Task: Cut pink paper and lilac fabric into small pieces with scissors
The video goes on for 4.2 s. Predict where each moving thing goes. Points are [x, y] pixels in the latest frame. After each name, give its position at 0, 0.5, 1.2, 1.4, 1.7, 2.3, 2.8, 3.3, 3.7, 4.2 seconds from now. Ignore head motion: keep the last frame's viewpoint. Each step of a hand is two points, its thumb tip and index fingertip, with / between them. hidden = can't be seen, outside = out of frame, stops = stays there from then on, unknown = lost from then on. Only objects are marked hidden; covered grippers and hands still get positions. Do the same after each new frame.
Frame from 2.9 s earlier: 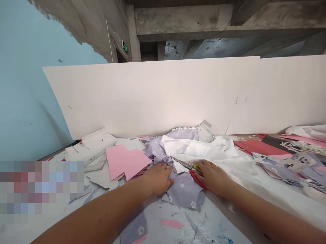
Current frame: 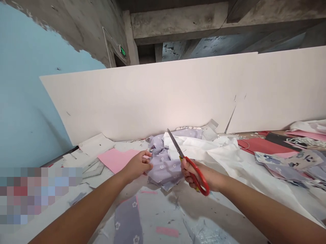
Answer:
red and yellow handled scissors: [187, 165] [185, 156] [176, 164] [181, 165] [191, 167] [212, 197] [228, 226] [216, 219] [210, 217] hidden
lilac floral fabric: [164, 166] [164, 171] [165, 175] [171, 174] [177, 172] stops
left hand: [153, 165]/[152, 157] [152, 177]/[156, 172] [159, 193]/[162, 166] [159, 182]/[163, 168] [164, 189]/[172, 180] [165, 189]/[173, 183] stops
right hand: [182, 160]/[186, 170] [172, 158]/[178, 163] [172, 164]/[180, 162] [177, 168]/[184, 165] [186, 173]/[190, 167] [198, 173]/[206, 206] [206, 191]/outside [193, 186]/[210, 234] [188, 185]/[204, 229] unknown

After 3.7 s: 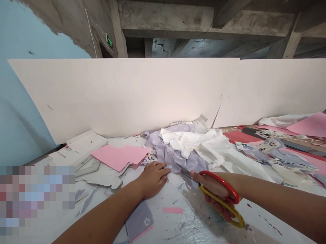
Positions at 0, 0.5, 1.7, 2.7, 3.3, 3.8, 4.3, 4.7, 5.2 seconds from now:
red and yellow handled scissors: [210, 190] hidden [208, 185] [222, 192] [240, 192] [235, 190] [217, 172] [208, 163] [232, 168]
lilac floral fabric: [178, 159] [178, 160] [175, 158] [176, 159] [178, 163] [177, 163] [179, 163] [179, 162] [186, 167]
left hand: [167, 177]/[173, 170] [167, 177]/[172, 171] [167, 176]/[172, 170] [170, 182]/[173, 172] [168, 177]/[170, 170] [159, 169]/[162, 169] [187, 208]/[192, 193] [172, 180]/[176, 179] [185, 200]/[192, 194]

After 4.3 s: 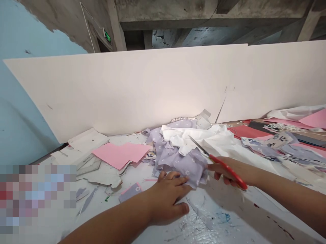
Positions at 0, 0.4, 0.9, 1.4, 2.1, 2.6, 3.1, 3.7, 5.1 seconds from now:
red and yellow handled scissors: [220, 171] [211, 161] [238, 167] [239, 178] [193, 153] [194, 148] [254, 190] [250, 201] hidden
lilac floral fabric: [179, 161] [180, 160] [186, 166] [189, 168] [183, 160] [182, 155] [186, 154] [183, 154] [182, 155]
left hand: [188, 209]/[193, 193] [172, 179]/[177, 179] [186, 201]/[193, 195] [176, 188]/[183, 189] [181, 162]/[179, 153] [183, 159]/[177, 149] [182, 160]/[177, 150] [186, 167]/[188, 166] [171, 160]/[174, 157]

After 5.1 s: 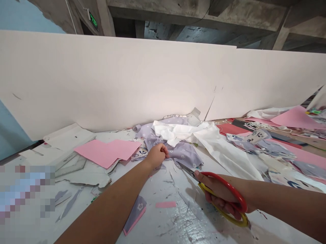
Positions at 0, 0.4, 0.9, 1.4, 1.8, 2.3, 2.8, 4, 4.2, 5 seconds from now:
red and yellow handled scissors: hidden [215, 189] [220, 189] [222, 189] [226, 190] [228, 190] [233, 196] [206, 199] [205, 198] [208, 193]
left hand: [163, 156]/[167, 153] [166, 157]/[169, 156] [176, 162]/[176, 166] [184, 168]/[179, 170] [179, 163]/[177, 168] [183, 165]/[181, 171] [177, 163]/[175, 168] [169, 185]/[173, 185] stops

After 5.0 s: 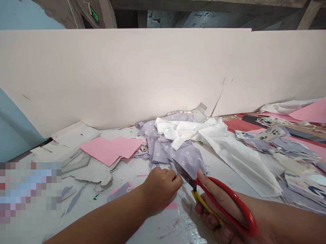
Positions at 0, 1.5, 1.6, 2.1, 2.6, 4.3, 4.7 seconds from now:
red and yellow handled scissors: [211, 199] [211, 198] [220, 199] [237, 191] [204, 158] hidden [245, 233]
left hand: [172, 185]/[174, 187] [172, 182]/[171, 185] [167, 175]/[165, 178] [176, 180]/[182, 168] [178, 186]/[183, 173] [182, 179]/[181, 183] [182, 178]/[180, 183]
right hand: [197, 171]/[200, 211] [196, 172]/[200, 209] [204, 172]/[206, 213] [219, 164]/[220, 198] [204, 160]/[210, 162] unknown

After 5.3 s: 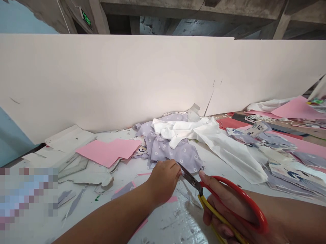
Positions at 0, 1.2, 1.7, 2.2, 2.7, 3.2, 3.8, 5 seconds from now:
red and yellow handled scissors: [219, 203] [219, 204] [215, 206] [205, 209] [199, 204] [200, 206] [200, 207] [195, 195]
right hand: [201, 172]/[208, 222] [203, 175]/[204, 225] [198, 179]/[201, 222] [189, 185]/[195, 222] [187, 191]/[190, 220] [186, 193]/[190, 216] [188, 193]/[190, 221] [189, 167]/[183, 199]

